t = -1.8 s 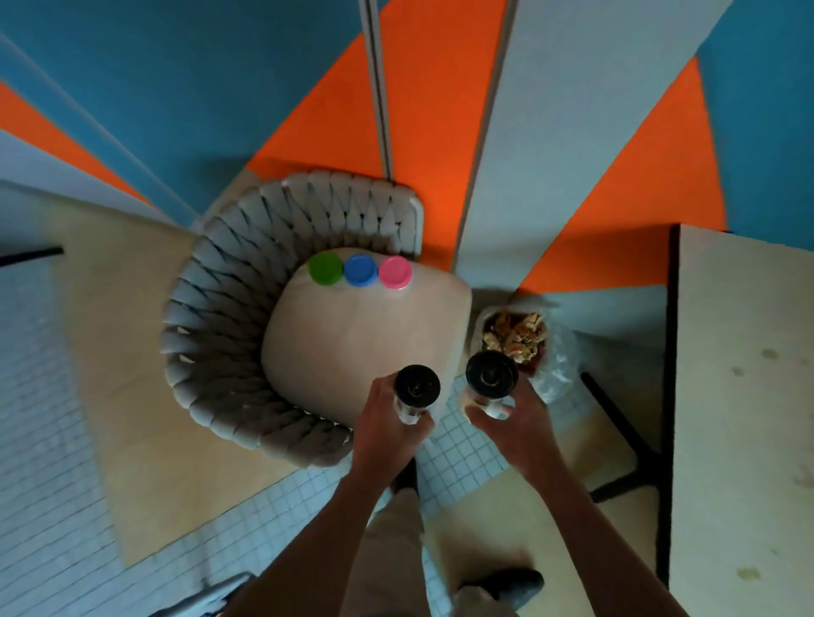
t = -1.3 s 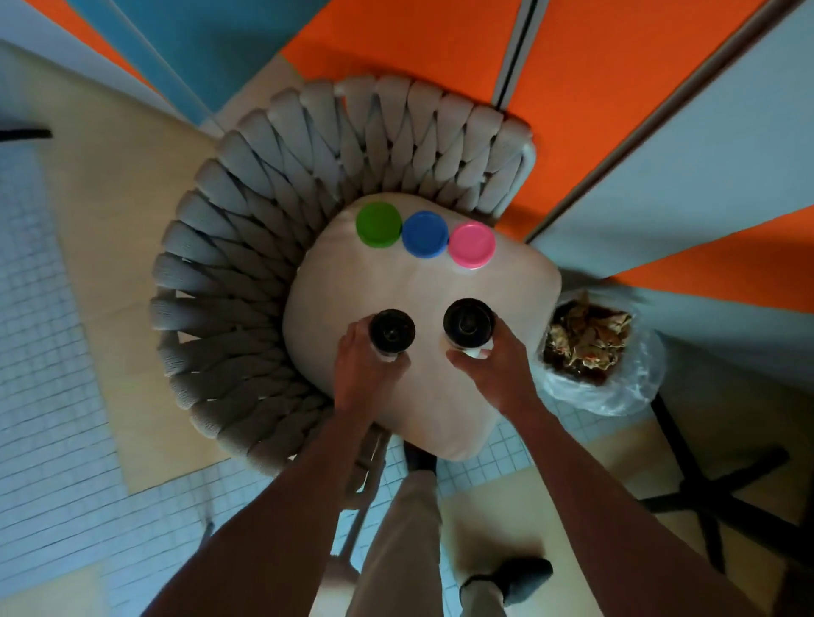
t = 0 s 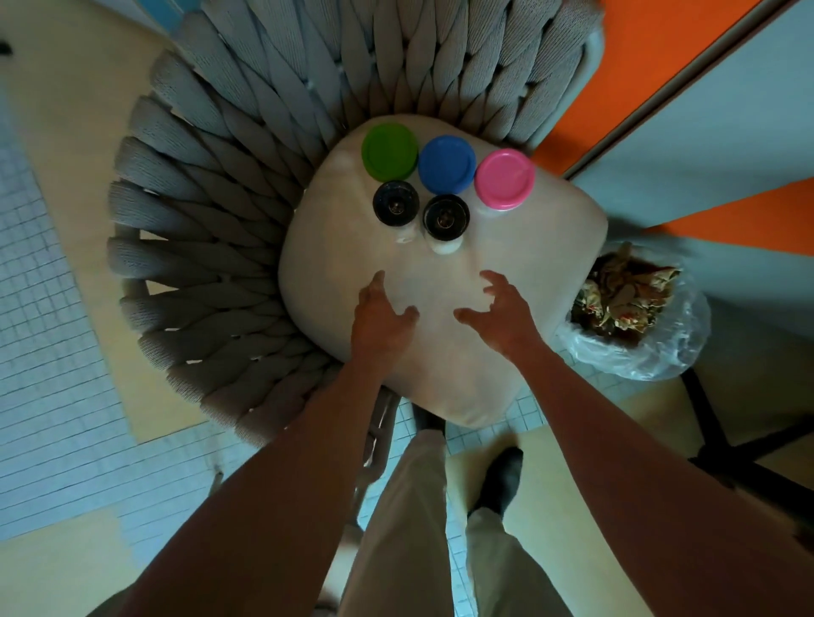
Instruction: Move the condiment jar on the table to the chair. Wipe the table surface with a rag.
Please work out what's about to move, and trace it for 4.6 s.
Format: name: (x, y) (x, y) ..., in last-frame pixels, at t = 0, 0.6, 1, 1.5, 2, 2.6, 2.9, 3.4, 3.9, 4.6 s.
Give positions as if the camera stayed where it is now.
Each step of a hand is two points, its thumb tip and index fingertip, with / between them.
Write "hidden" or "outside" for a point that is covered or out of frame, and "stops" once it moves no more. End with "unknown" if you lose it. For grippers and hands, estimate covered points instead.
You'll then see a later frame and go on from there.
left hand: (414, 307)/(378, 271) (488, 476)/(449, 420) outside/(383, 586) outside outside outside outside outside outside outside
right hand: (454, 311)/(480, 274) (510, 468)/(507, 421) (471, 616)/(456, 564) outside outside outside outside outside outside outside

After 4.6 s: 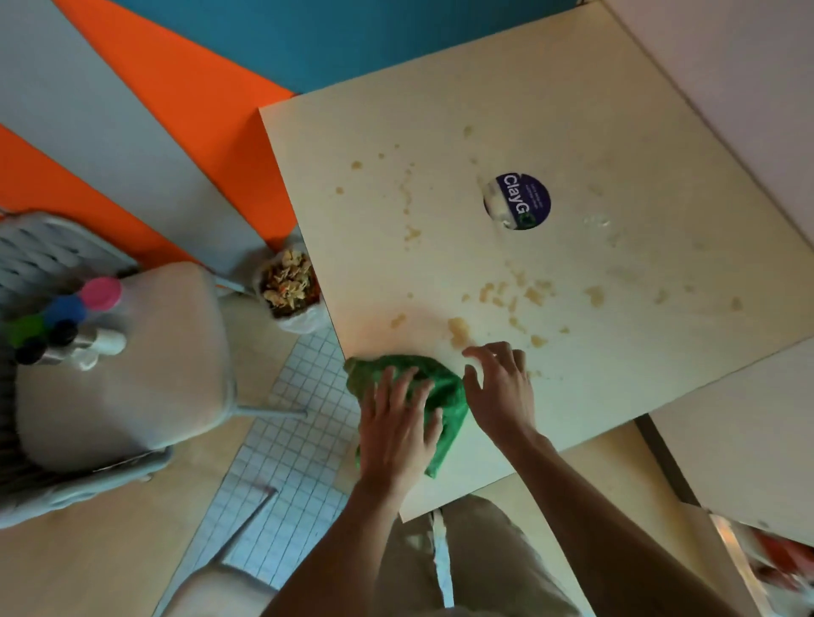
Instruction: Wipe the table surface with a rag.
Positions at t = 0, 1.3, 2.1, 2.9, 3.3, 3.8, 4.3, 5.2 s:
green rag: (410, 405) (535, 328) (554, 369) (491, 428) (525, 390) (487, 383) (440, 401) (378, 215)
left hand: (436, 409)/(423, 384) (557, 342)/(548, 310) (580, 383)/(566, 348) (506, 436)/(493, 402) (543, 389)/(521, 358) (504, 370)/(471, 346) (462, 389)/(426, 367) (396, 207)/(361, 203)
right hand: (468, 370)/(466, 354) (597, 327)/(596, 303) (619, 352)/(604, 322) (626, 357)/(603, 323) (621, 357)/(603, 323) (623, 356)/(602, 323) (586, 322)/(564, 296) (503, 184)/(496, 165)

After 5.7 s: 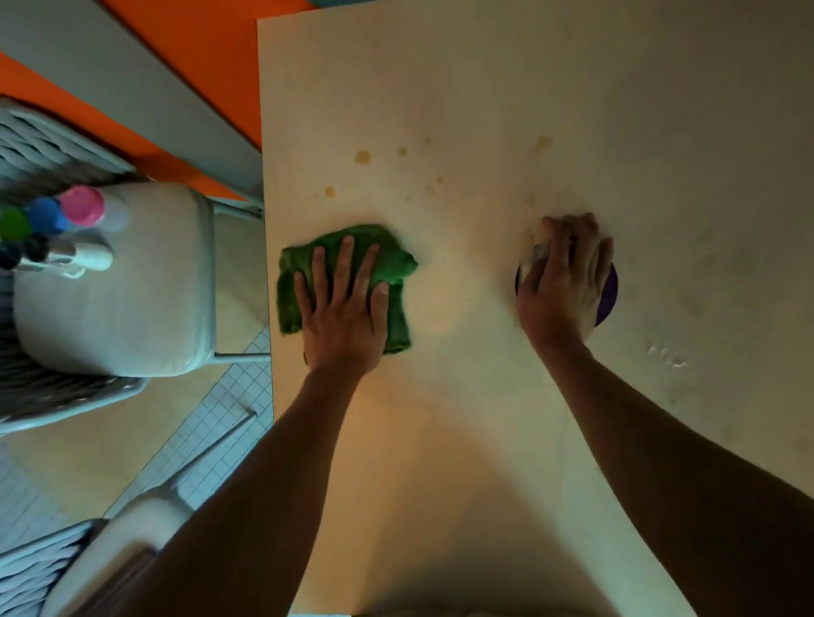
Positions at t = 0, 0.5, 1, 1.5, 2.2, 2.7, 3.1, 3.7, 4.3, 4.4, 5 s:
green rag: (346, 288) (410, 304) (337, 160) (375, 198) (361, 167) (450, 74) (422, 57) (423, 108) (308, 150) (307, 188) (288, 151)
left hand: (377, 287)/(364, 251) (450, 313)/(441, 273) (367, 139)/(329, 116) (410, 207)/(405, 171) (393, 178)/(390, 143) (489, 84)/(485, 47) (466, 50)/(441, 14) (460, 116)/(460, 81) (340, 142)/(311, 115) (338, 180)/(305, 155) (276, 135)/(255, 146)
right hand: (549, 256)/(554, 219) (551, 254)/(556, 218) (561, 136)/(559, 100) (567, 136)/(564, 102) (548, 146)/(551, 103) (545, 140)/(552, 104) (548, 141)/(553, 103) (546, 141)/(551, 104) (547, 143)/(548, 106) (527, 155)/(523, 117) (433, 164)/(437, 127)

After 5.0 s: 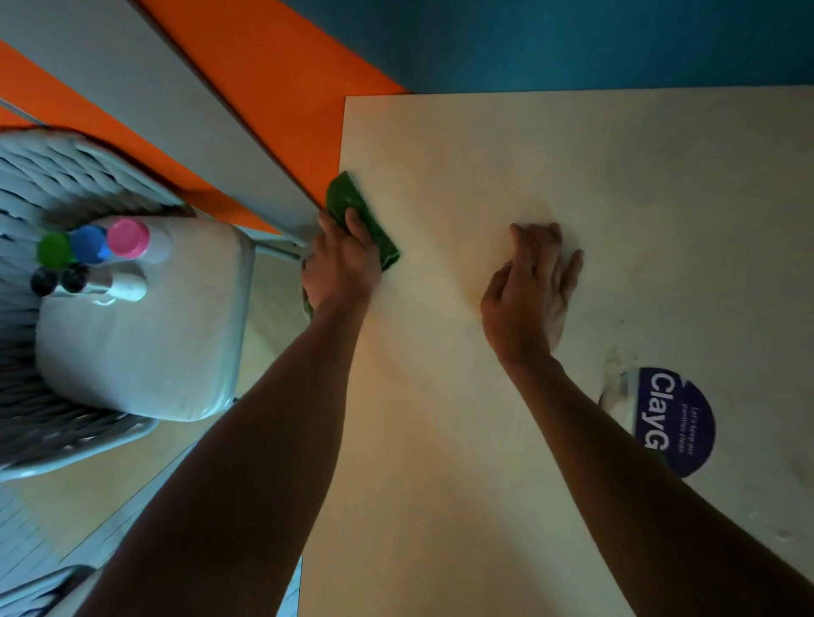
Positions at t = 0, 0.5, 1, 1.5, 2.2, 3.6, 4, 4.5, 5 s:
green rag: (357, 226) (354, 216) (362, 153) (370, 124) (347, 307) (343, 388) (332, 492) (326, 559) outside
left hand: (349, 212)/(322, 216) (346, 201)/(336, 202) (347, 135)/(340, 158) (362, 100)/(341, 122) (330, 282)/(323, 293) (345, 400)/(313, 363) (329, 476)/(329, 489) (325, 563)/(313, 536) outside/(311, 596)
right hand: (517, 266)/(524, 227) (460, 251)/(475, 215) (456, 251)/(474, 212) (456, 248)/(475, 211) (461, 281)/(471, 242) (429, 435)/(430, 395) (427, 443)/(430, 398) (426, 450)/(429, 403) (423, 544)/(426, 499)

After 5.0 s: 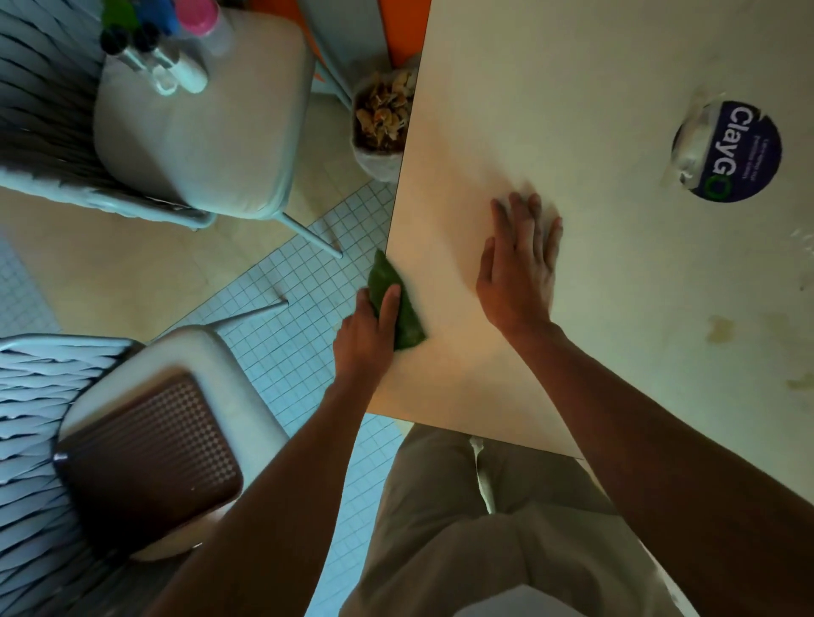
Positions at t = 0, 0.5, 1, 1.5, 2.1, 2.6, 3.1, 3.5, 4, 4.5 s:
green rag: (396, 302) (396, 298) (395, 317) (412, 329) (485, 341) (550, 349) (727, 347) outside (750, 270) (709, 262)
left hand: (400, 287)/(384, 300) (389, 282)/(384, 290) (387, 297)/(388, 326) (416, 356)/(394, 326) (456, 367)/(466, 318) (500, 315)/(507, 278) (615, 236)/(610, 196) (611, 228)/(604, 184) stops
right hand: (499, 238)/(506, 203) (503, 317)/(513, 279) (502, 340)/(513, 302) (506, 370)/(512, 337) (490, 354)/(495, 326) (528, 354)/(559, 324) (708, 341)/(759, 329) (813, 247)/outside (725, 270)/(762, 243) (691, 262)/(724, 231)

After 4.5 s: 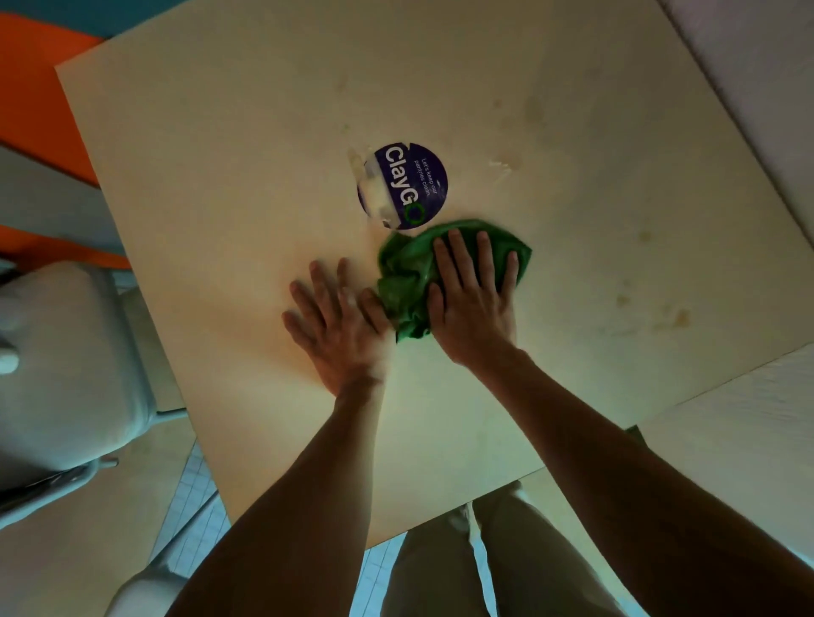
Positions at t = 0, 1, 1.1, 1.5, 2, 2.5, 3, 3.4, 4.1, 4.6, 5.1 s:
green rag: (450, 274) (615, 329) (630, 307) (653, 222) (613, 222) (560, 409) (503, 429) (552, 362) (531, 409) (581, 345) (636, 359)
left hand: (363, 298)/(337, 269) (461, 306)/(429, 273) (469, 309)/(433, 276) (469, 309)/(433, 277) (467, 310)/(433, 277) (436, 335)/(424, 304) (412, 361)/(403, 322) stops
right hand: (435, 285)/(446, 243) (607, 339)/(623, 300) (622, 317)/(639, 279) (641, 238)/(658, 202) (597, 239)/(618, 201) (550, 432)/(564, 384) (479, 444)/(496, 396) (536, 375)/(560, 334) (506, 425)/(541, 387) (559, 356)/(598, 326) (619, 366)/(655, 332)

